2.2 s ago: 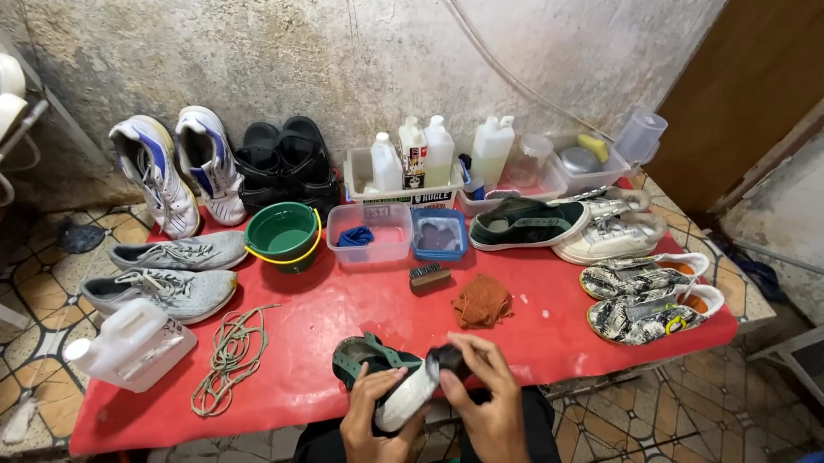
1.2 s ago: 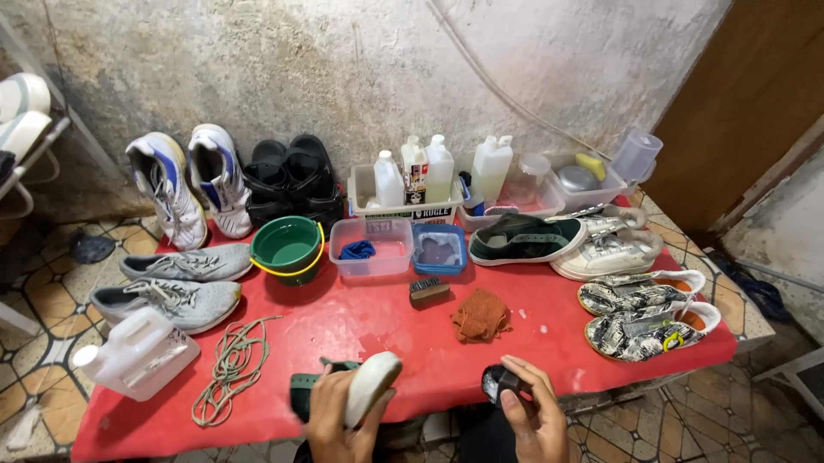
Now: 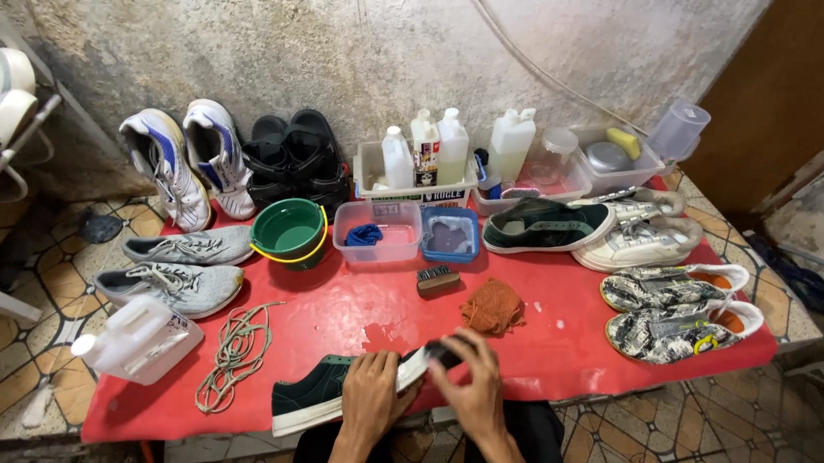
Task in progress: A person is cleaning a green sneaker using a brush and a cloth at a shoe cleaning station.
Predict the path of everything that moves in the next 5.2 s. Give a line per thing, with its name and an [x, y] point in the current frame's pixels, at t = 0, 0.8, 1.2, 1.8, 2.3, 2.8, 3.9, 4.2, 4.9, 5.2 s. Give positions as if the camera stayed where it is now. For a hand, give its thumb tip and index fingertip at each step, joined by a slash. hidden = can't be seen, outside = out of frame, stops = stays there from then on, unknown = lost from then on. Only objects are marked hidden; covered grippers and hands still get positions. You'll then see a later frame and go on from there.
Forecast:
black shoe brush: [444, 354] [438, 354] [419, 373] [441, 344] [430, 355] [420, 361] [422, 358] [430, 349] [421, 361] [417, 365]
left hand: [422, 377]/[397, 362] [415, 385]/[398, 362] [411, 386]/[397, 361] [406, 388]/[390, 354] [411, 386]/[386, 356] [409, 381]/[387, 359] [418, 389]/[386, 358] [419, 380]/[387, 357] [416, 386]/[389, 353] [401, 392]/[380, 353]
right hand: [430, 365]/[442, 341] [427, 367]/[430, 335] [404, 392]/[407, 360] [424, 358]/[433, 325] [411, 370]/[419, 338] [402, 383]/[408, 350] [401, 379]/[404, 346] [412, 368]/[414, 339] [402, 384]/[403, 351] [401, 388]/[402, 357]

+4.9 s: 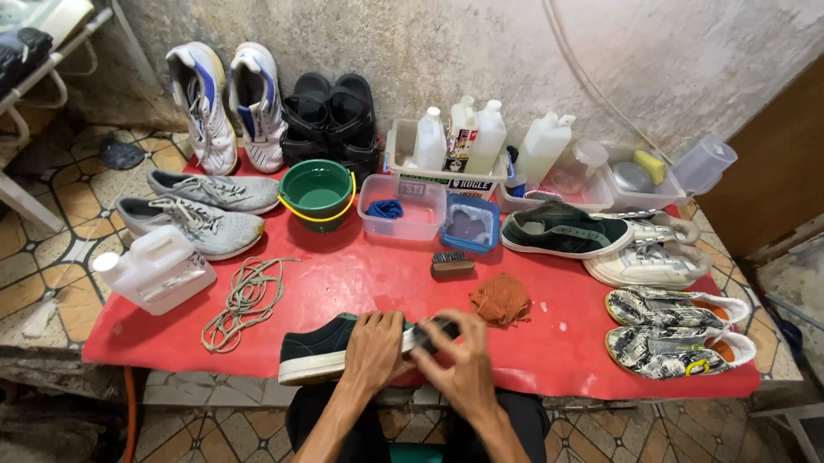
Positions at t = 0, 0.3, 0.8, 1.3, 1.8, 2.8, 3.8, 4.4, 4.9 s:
black shoe brush: [435, 334] [432, 337] [444, 323] [448, 322] [449, 326] [461, 327] [439, 337] [439, 340] [461, 328]
right hand: [413, 353]/[419, 322] [414, 356]/[418, 327] [422, 332]/[432, 305] [435, 333]/[436, 308] [440, 340]/[440, 312] [454, 330]/[459, 303] [423, 352]/[423, 321] [424, 358]/[424, 328] [448, 338]/[453, 312]

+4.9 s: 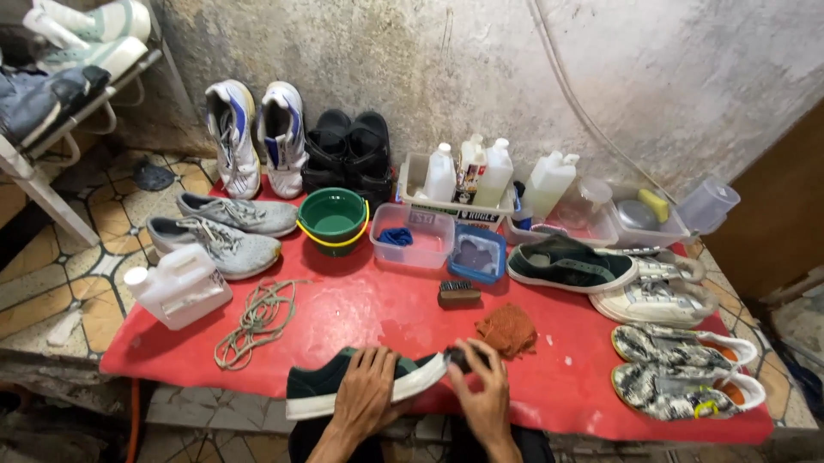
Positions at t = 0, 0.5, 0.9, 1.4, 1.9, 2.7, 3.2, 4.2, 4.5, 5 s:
black shoe brush: [465, 358] [449, 362] [449, 360] [452, 354] [440, 359] [435, 360] [446, 353] [438, 361] [434, 366] [462, 350]
left hand: [417, 401]/[397, 357] [408, 394]/[396, 359] [413, 385]/[397, 356] [416, 386]/[396, 347] [414, 386]/[400, 343] [420, 384]/[399, 348] [417, 384]/[399, 345] [419, 385]/[400, 351] [416, 386]/[401, 357] [416, 393]/[404, 344]
right hand: [451, 367]/[457, 341] [429, 372]/[434, 348] [427, 370]/[434, 346] [432, 364]/[442, 335] [423, 371]/[427, 348] [417, 375]/[419, 352] [427, 364]/[432, 341] [420, 379]/[417, 356] [418, 379]/[417, 358] [443, 357]/[449, 331]

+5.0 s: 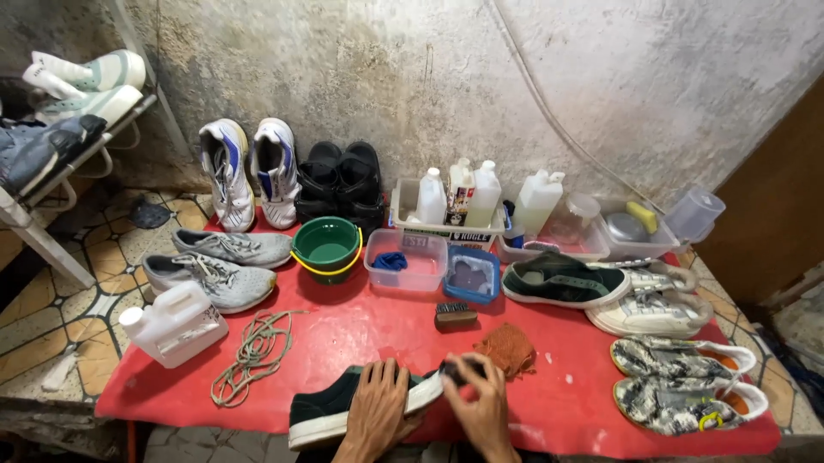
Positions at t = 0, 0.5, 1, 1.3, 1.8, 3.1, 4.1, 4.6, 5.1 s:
black shoe brush: [462, 373] [458, 376] [435, 398] [442, 389] [463, 377] [449, 394] [454, 387] [548, 383] [575, 395]
left hand: [420, 420]/[404, 370] [419, 421]/[403, 384] [437, 422]/[402, 382] [432, 415]/[401, 377] [411, 419]/[400, 385] [433, 412]/[400, 387] [429, 412]/[400, 382] stops
right hand: [444, 381]/[448, 355] [441, 391]/[442, 363] [417, 417]/[417, 396] [424, 396]/[427, 374] [460, 376]/[460, 358] [432, 401]/[438, 383] [435, 392]/[439, 374] [531, 382]/[556, 366] [491, 358]/[510, 339]

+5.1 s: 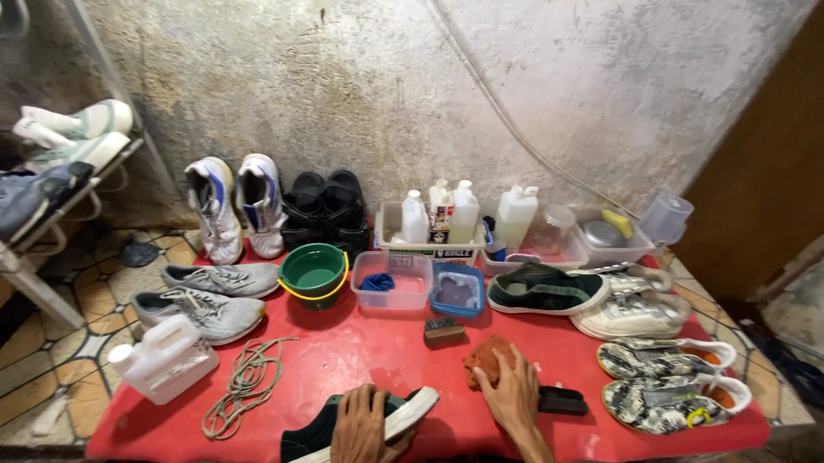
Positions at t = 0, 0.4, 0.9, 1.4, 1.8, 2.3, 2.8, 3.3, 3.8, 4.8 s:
orange cloth: [488, 360] [473, 374] [431, 403] [405, 394] [403, 393] [415, 386] [391, 395] [407, 392] [425, 392] [415, 397]
left hand: [414, 430]/[385, 397] [410, 430]/[384, 395] [409, 435]/[385, 398] [405, 427]/[385, 394] [375, 403]/[380, 373] [368, 399]/[377, 377] [363, 395]/[374, 375] [367, 393]/[378, 373] [370, 397]/[379, 377] [366, 391]/[376, 375]
right hand: [478, 371]/[495, 350] [479, 377]/[482, 378] [443, 381]/[414, 383] [402, 407]/[394, 387] [415, 403]/[404, 377] [438, 395]/[431, 375] [376, 437]/[369, 423] [414, 420]/[402, 392] [446, 387]/[437, 399] [438, 399]/[430, 377]

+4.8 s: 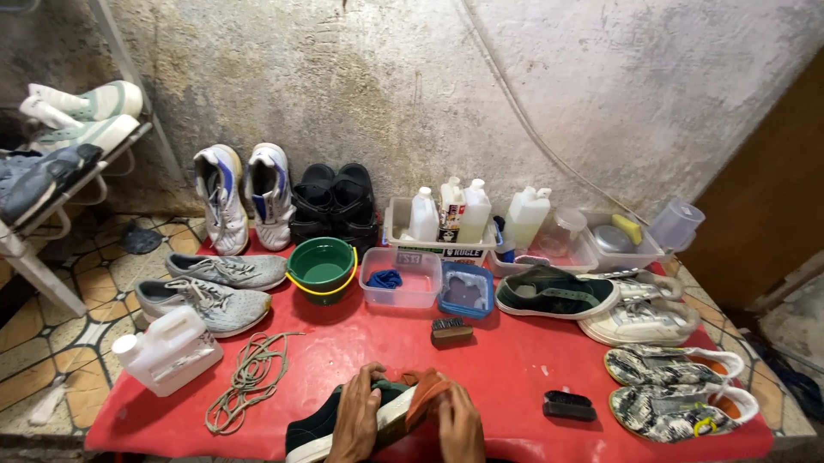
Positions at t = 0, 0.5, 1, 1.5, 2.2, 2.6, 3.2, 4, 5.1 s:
dark green sneaker with white sole: [353, 417] [347, 418] [350, 418] [362, 437] [361, 418] [371, 413] [384, 413] [399, 406] [398, 408]
black shoe brush: [568, 406] [568, 406] [568, 406] [568, 406] [568, 406] [568, 406] [568, 406] [525, 397] [443, 391]
orange cloth: [425, 396] [414, 395] [422, 398] [418, 409] [430, 402] [476, 387] [484, 368] stops
left hand: [377, 390]/[387, 374] [376, 388]/[386, 373] [404, 416]/[393, 385] [394, 428]/[399, 425] [415, 415]/[414, 390] [410, 447]/[393, 380] [402, 444]/[387, 381] [370, 396]/[385, 390] outside/[371, 395]
right hand: [447, 400]/[439, 377] [400, 427]/[390, 403] [440, 388]/[432, 381] [435, 400]/[413, 407] [411, 445]/[407, 418] [500, 385]/[497, 380] [547, 421]/[588, 407] [509, 412]/[542, 388] [423, 416]/[442, 381]

